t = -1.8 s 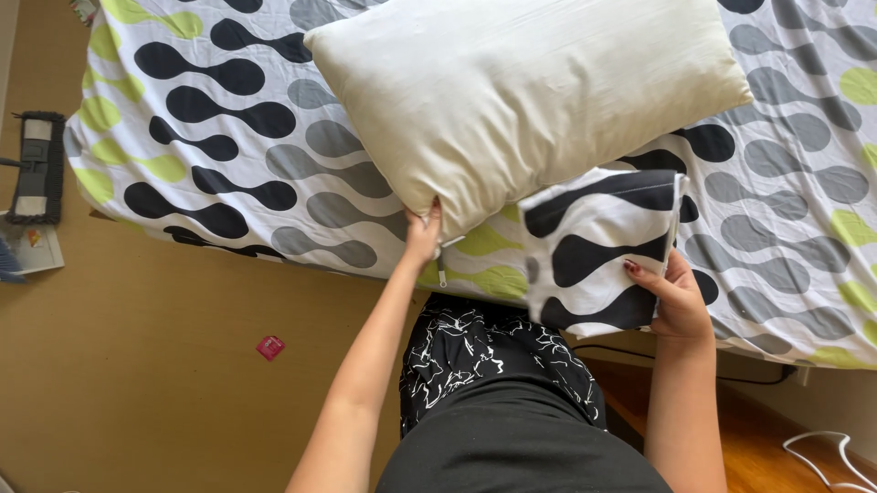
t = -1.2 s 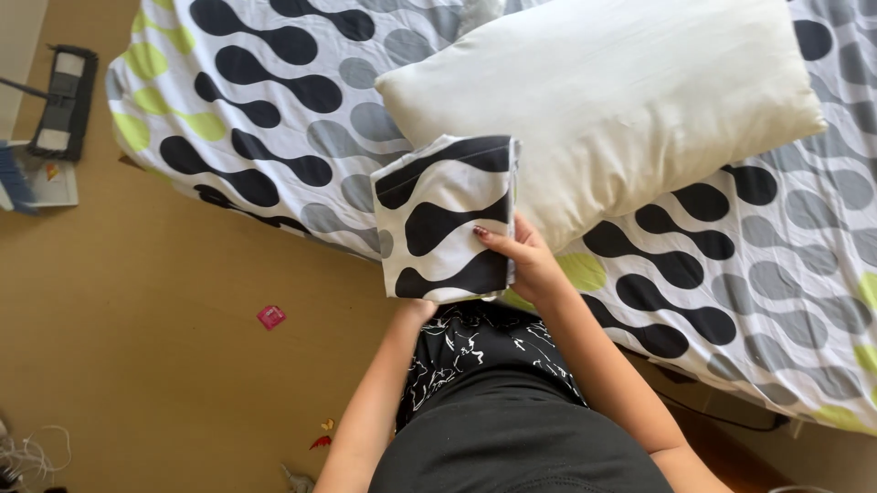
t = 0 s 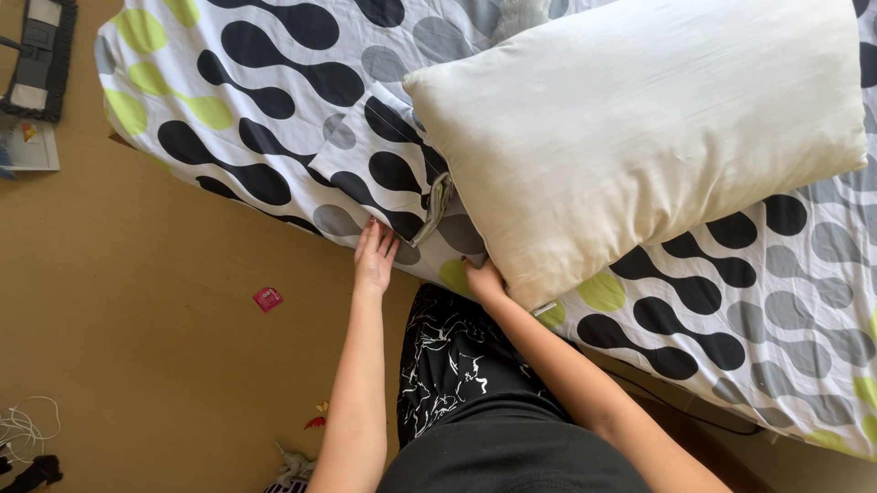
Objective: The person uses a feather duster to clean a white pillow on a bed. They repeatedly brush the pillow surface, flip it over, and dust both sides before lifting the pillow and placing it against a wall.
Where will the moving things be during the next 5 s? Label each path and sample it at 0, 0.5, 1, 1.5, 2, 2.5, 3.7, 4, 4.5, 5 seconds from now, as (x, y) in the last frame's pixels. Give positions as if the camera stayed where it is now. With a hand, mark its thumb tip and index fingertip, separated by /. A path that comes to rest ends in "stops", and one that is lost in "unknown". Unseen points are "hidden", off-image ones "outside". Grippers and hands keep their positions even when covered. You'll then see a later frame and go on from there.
white pillow: (637, 137) (637, 137) (637, 137) (627, 118) (614, 164) (624, 151) (627, 156) (627, 154) (631, 164) (645, 153)
gray feather duster: (518, 19) (481, 261) (261, 84) (438, 88) (720, 92) (547, 198) (566, 139) outside (713, 174) (480, 228)
left hand: (374, 225)/(374, 216) (384, 223)/(384, 221) (422, 227)/(414, 214) (476, 197)/(458, 205) (515, 267)/(504, 271) (504, 265)/(488, 283) (515, 265)/(498, 281) (519, 260)/(505, 274) (479, 237)/(473, 248) (484, 250)/(472, 254)
right hand: (461, 260)/(494, 242) (473, 243)/(465, 257) (453, 313)/(449, 335) (545, 281)/(543, 260) (742, 244)/(733, 241) (699, 314)/(697, 305) (705, 284)/(701, 268) (760, 286)/(741, 287) (695, 314)/(684, 322) (625, 332)/(634, 345)

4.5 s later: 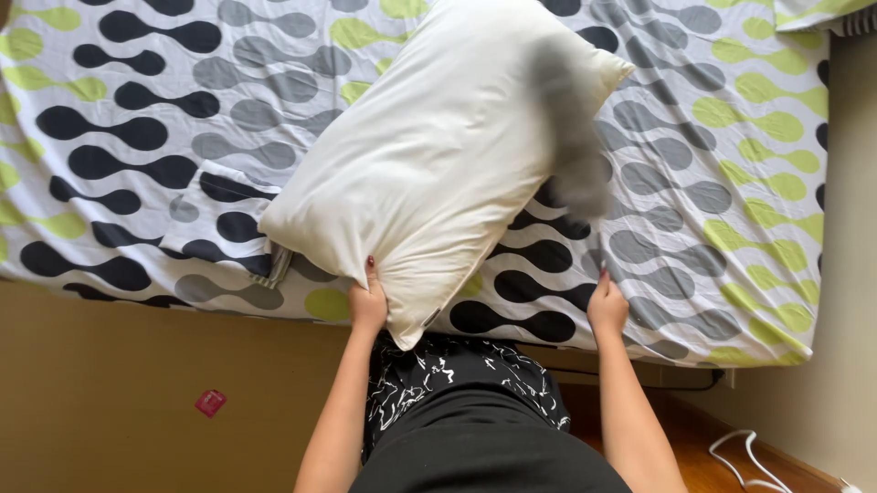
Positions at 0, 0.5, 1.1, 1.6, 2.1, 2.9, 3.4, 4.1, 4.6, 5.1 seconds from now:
white pillow: (445, 157) (463, 147) (459, 153) (455, 153) (460, 154) (460, 153) (457, 161) (460, 163) (458, 161) (448, 160)
gray feather duster: (575, 151) (391, 255) (541, 121) (645, 104) (460, 181) (423, 247) (371, 293) (341, 307) (326, 310) (398, 165)
left hand: (375, 261)/(381, 274) (390, 272)/(388, 281) (396, 275)/(394, 291) (392, 277)/(392, 302) (399, 279)/(395, 293) (364, 303)/(402, 296) (356, 308)/(393, 295) (368, 321)/(390, 304) (380, 323)/(392, 310) (376, 284)/(370, 294)
right hand: (595, 272)/(592, 283) (527, 305)/(542, 315) (558, 263)/(555, 272) (592, 199)/(570, 227) (556, 263)/(553, 269) (546, 299)/(547, 304) (505, 332)/(510, 337) (477, 330)/(484, 336) (461, 333)/(478, 343) (495, 270)/(504, 293)

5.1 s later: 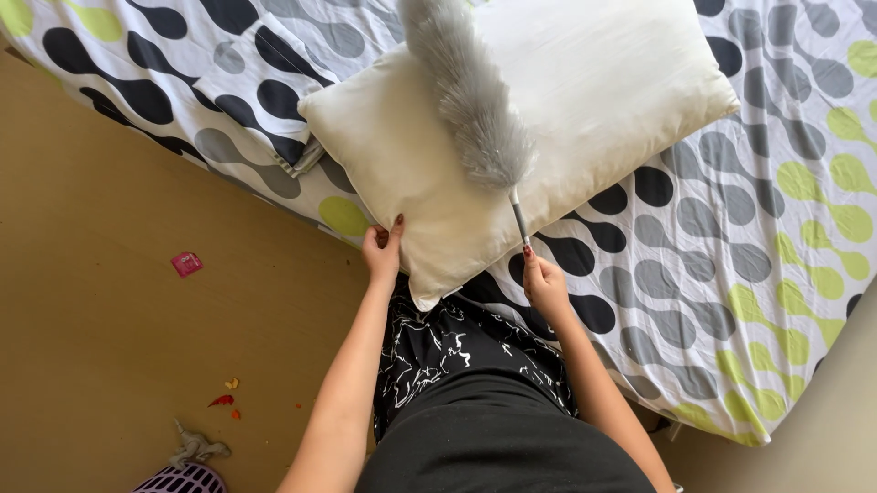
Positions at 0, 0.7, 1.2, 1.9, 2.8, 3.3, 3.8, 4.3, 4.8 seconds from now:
white pillow: (521, 126) (534, 126) (540, 116) stops
gray feather duster: (477, 110) (541, 88) (622, 88) (457, 159) (523, 81) (537, 42) outside (606, 65) (711, 171)
left hand: (401, 222)/(390, 230) (413, 220)/(396, 236) (375, 258)/(381, 256) (446, 212)/(397, 185) (502, 194)/(472, 154) (494, 201)/(466, 163) (492, 207)/(466, 171) (494, 203)/(469, 166) (536, 156)/(520, 117)
right hand: (530, 252)/(528, 278) (553, 233)/(545, 264) (586, 228)/(569, 259) (553, 272)/(550, 281) (617, 195)/(615, 174) (657, 145)/(657, 129) (702, 67)/(701, 59) (631, 198)/(636, 191) (644, 261)/(630, 256)

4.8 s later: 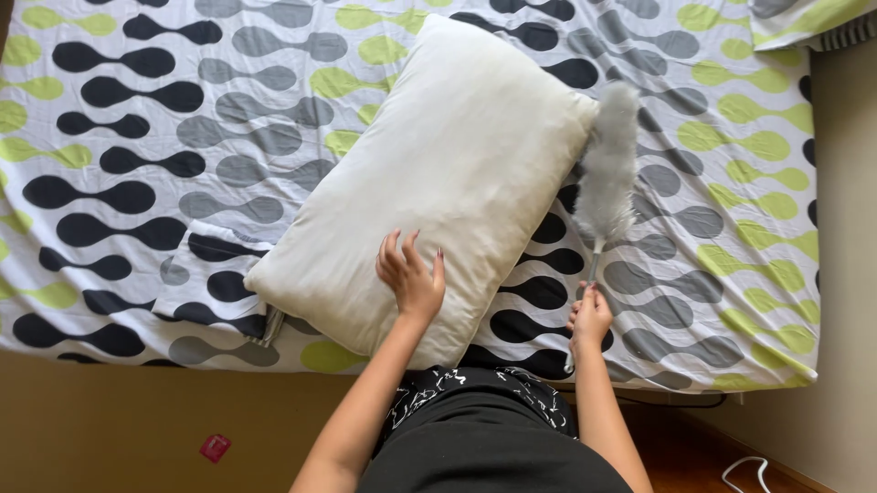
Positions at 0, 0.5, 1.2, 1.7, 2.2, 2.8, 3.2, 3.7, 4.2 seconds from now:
white pillow: (432, 192) (428, 193) (450, 199) (447, 207) stops
gray feather duster: (606, 185) (612, 170) (621, 117) (595, 150) (619, 112) (580, 114) (579, 124) (617, 135) (579, 124)
left hand: (442, 254)/(410, 232) (440, 180)/(429, 191) (439, 261)/(431, 268) (441, 255)/(431, 263) (439, 260)/(429, 268) (439, 259)/(428, 268) (438, 257)/(427, 266) stops
right hand: (592, 286)/(580, 285) (601, 273)/(588, 293) (616, 228)/(604, 243) (608, 262)/(600, 273) (642, 208)/(638, 220) (629, 236)/(627, 243) (620, 241)/(617, 240) (612, 242)/(603, 249) (596, 236)/(590, 238)

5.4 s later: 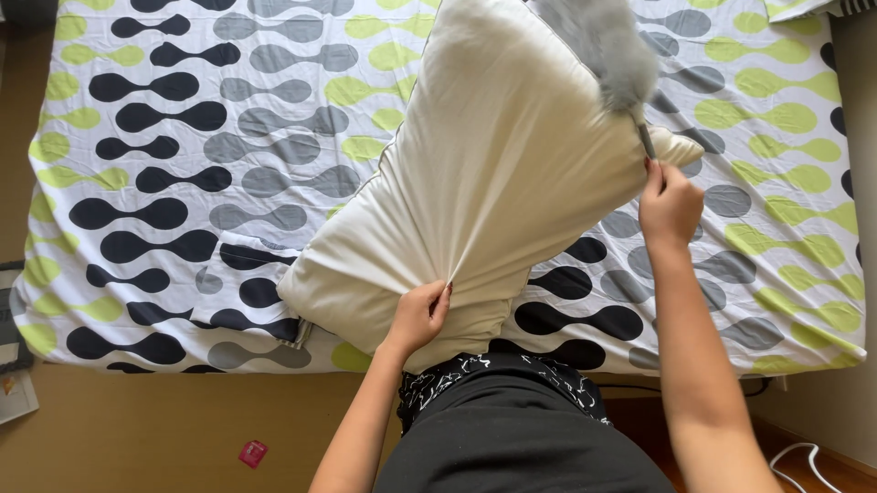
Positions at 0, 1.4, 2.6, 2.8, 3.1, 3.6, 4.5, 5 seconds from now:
white pillow: (480, 192) (483, 183) (522, 207) (534, 202) (542, 194) (542, 202) (488, 236) (449, 260)
gray feather duster: (614, 55) (686, 147) (587, 167) (491, 180) (594, 158) (598, 167) (497, 197) (578, 167)
left hand: (447, 292)/(441, 298) (451, 235)/(443, 246) (412, 263)/(428, 269) (412, 257)/(427, 261) (409, 260)/(428, 260) (423, 280)/(438, 279) (448, 301)/(438, 317) (409, 343)/(389, 360)
right hand: (654, 161)/(650, 167) (663, 253)/(655, 256) (593, 277)/(590, 288) (568, 288)/(569, 293) (608, 262)/(605, 269) (620, 267)/(615, 281) (551, 307)/(556, 315) (598, 283)/(596, 297)

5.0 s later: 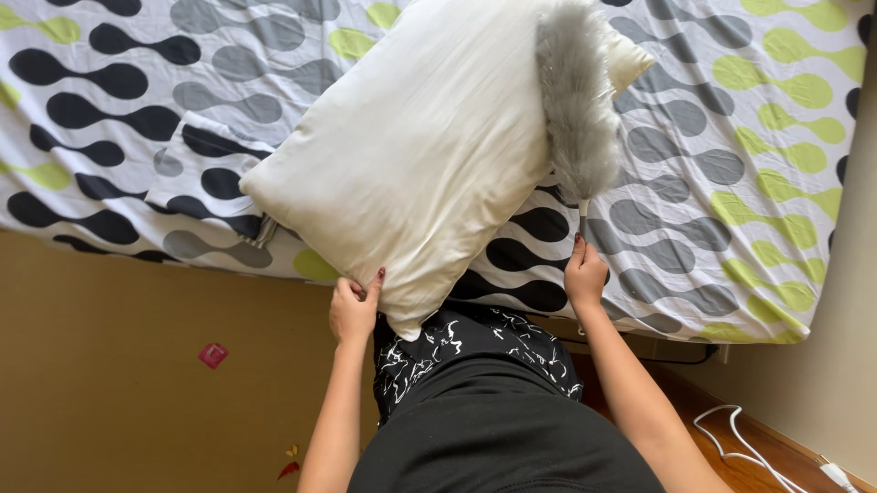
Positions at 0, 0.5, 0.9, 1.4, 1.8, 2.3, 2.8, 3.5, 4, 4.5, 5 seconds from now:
white pillow: (438, 144) (396, 164) (401, 161) (408, 170) (408, 170) (408, 170) (408, 170) (408, 170) (427, 167) (425, 164) (421, 149)
gray feather duster: (580, 116) (454, 203) (397, 316) (446, 166) (398, 171) (323, 264) (370, 171) (341, 258) (671, 165) (473, 182) (498, 155)
left hand: (382, 277)/(360, 291) (412, 325)/(410, 324) (411, 333)/(413, 328) (401, 302)/(391, 285) (403, 298)/(399, 284) (398, 291)/(396, 288) (399, 283)/(399, 275) (409, 300)/(411, 294) (426, 304)/(429, 300) (440, 318)/(444, 310) (418, 292)/(430, 295)
right hand: (578, 239)/(574, 253) (539, 279)/(543, 287) (514, 334)/(531, 332) (510, 275)/(513, 285) (493, 269)/(496, 278) (447, 308)/(446, 325) (457, 256)/(440, 230) (458, 318)/(452, 304) (597, 248)/(591, 258) (536, 283)/(537, 290) (501, 288)/(507, 306)

